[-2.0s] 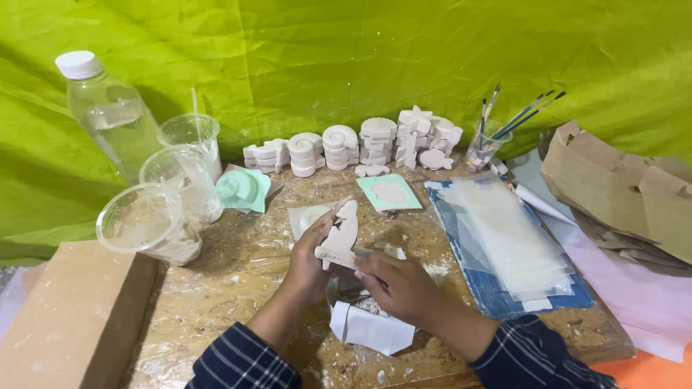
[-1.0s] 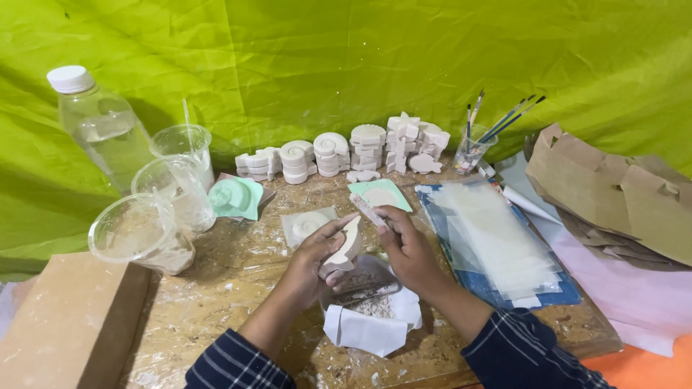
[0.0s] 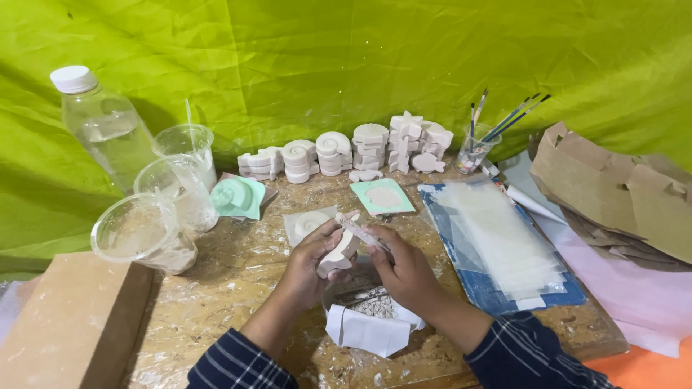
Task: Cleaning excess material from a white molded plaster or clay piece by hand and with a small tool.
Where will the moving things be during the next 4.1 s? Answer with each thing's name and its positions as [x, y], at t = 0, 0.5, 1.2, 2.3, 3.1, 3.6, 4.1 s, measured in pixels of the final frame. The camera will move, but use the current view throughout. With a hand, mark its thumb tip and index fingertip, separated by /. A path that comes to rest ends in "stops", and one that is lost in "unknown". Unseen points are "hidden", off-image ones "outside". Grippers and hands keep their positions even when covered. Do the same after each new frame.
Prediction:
white plaster dolphin figure: [341, 247] [339, 245] [332, 236] [357, 231] [349, 235] [345, 244] [345, 244]
small plaster-coated scraping knife: [360, 232] [347, 251] [344, 246] [386, 249] [370, 226] [361, 233] [360, 235]
left hand: [337, 237]/[355, 219] [338, 242]/[356, 215] [325, 225]/[330, 201] [346, 228]/[345, 210] [346, 232]/[352, 221] [340, 231]/[345, 224] [336, 230]/[347, 225]
right hand: [376, 248]/[366, 232] [362, 272]/[352, 251] [361, 270]/[353, 246] [381, 254]/[382, 248] [385, 244]/[378, 229] [378, 252]/[370, 233] [376, 257]/[369, 238]

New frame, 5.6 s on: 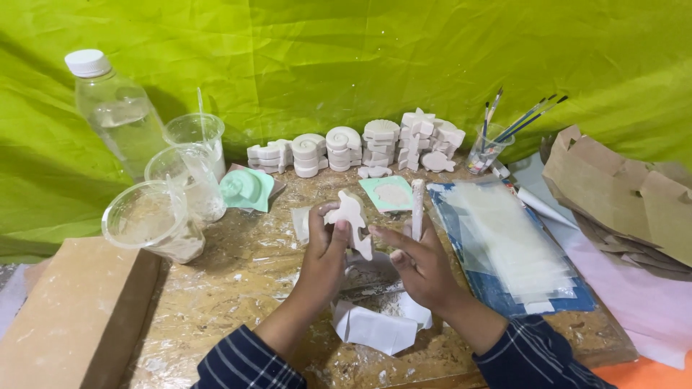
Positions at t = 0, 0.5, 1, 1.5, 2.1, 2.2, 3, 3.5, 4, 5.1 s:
white plaster dolphin figure: [350, 221] [360, 228] [354, 222] [356, 227] [351, 223] [352, 225] [358, 230] [354, 244] stops
small plaster-coated scraping knife: [417, 210] [407, 215] [394, 214] [386, 225] [367, 241] [370, 236] [387, 218] [371, 228] [362, 244] [372, 229]
left hand: [340, 221]/[344, 207] [370, 237]/[355, 227] [362, 231]/[349, 223] [349, 220]/[356, 213] [343, 216]/[350, 216] [346, 218]/[353, 218] [349, 222]/[357, 212] [349, 225]/[362, 214] [345, 222]/[363, 220] [345, 226]/[362, 222]
right hand: [397, 249]/[367, 225] [385, 248]/[370, 232] [376, 259]/[368, 228] [402, 237]/[390, 223] [389, 250]/[374, 236] [388, 245]/[375, 231] [405, 236]/[397, 218] [392, 242]/[383, 224] [379, 251]/[367, 236] [393, 242]/[383, 228]

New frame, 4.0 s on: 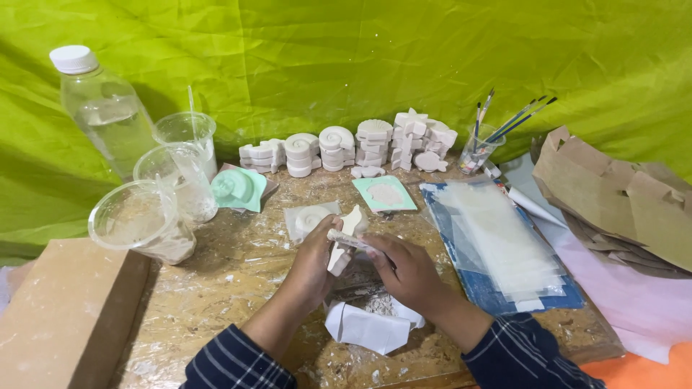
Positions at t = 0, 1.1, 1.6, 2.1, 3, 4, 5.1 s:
white plaster dolphin figure: [345, 241] [343, 241] [341, 244] [345, 244] [365, 236] [351, 233] [349, 235]
small plaster-coated scraping knife: [355, 243] [365, 227] [366, 226] [376, 221] [384, 224] [385, 237] hidden
left hand: [338, 221]/[356, 219] [338, 225]/[355, 221] [337, 227]/[353, 224] [341, 226]/[360, 223] [379, 250]/[357, 209] [365, 242]/[350, 221] [362, 245]/[349, 230]
right hand: [372, 250]/[360, 235] [386, 241]/[376, 226] [387, 241]/[378, 225] [393, 237]/[386, 221] [375, 237]/[376, 208] [379, 247]/[374, 224] [376, 253]/[360, 213]

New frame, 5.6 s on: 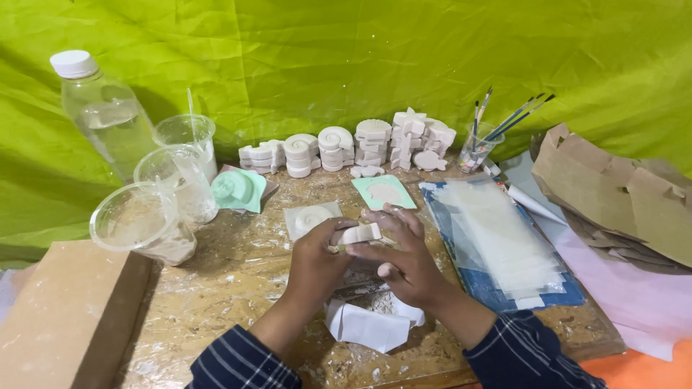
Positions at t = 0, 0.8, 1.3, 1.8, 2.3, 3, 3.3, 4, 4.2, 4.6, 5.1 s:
left hand: [365, 244]/[357, 226] [366, 252]/[335, 198] [315, 215]/[333, 202] [355, 227]/[353, 210] [377, 262]/[353, 209] [363, 254]/[352, 202] [359, 252]/[349, 200] [364, 254]/[349, 203] [364, 252]/[353, 204] [366, 248]/[358, 215] [362, 243]/[354, 217]
right hand: [383, 277]/[349, 251] [378, 257]/[373, 231] [373, 238]/[369, 209] [392, 244]/[378, 207] [381, 233]/[360, 213] [384, 251]/[364, 228] [385, 258]/[381, 249] [384, 248]/[391, 243] [378, 247]/[370, 222] [377, 235]/[377, 230] [409, 233]/[393, 224]

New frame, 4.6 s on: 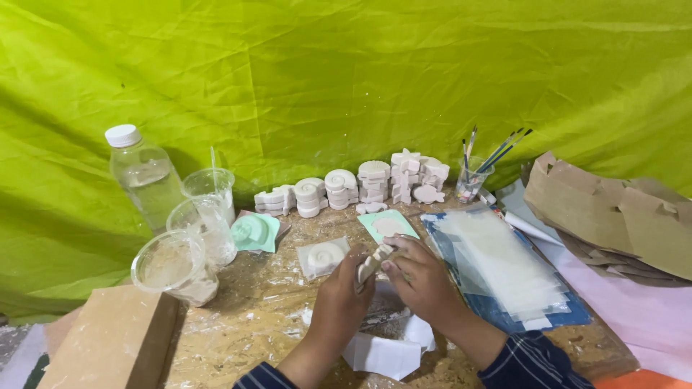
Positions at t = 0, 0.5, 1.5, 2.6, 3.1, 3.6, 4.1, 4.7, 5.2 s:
white plaster dolphin figure: [372, 265] [370, 257] [370, 264] [372, 262] [376, 262] [362, 254] stops
left hand: [375, 279]/[366, 249] [371, 275]/[362, 251] [373, 278]/[360, 251] [379, 273]/[375, 257] [338, 248]/[355, 237] [366, 269]/[343, 234] [367, 268]/[345, 232] [356, 260]/[351, 241] [358, 257]/[352, 249]
right hand: [384, 267]/[384, 262] [412, 262]/[398, 255] [384, 277]/[377, 255] [377, 276]/[376, 242] [393, 263]/[391, 256] [387, 262]/[383, 231] [387, 264]/[374, 238] [369, 283]/[359, 244] [390, 263]/[380, 227]

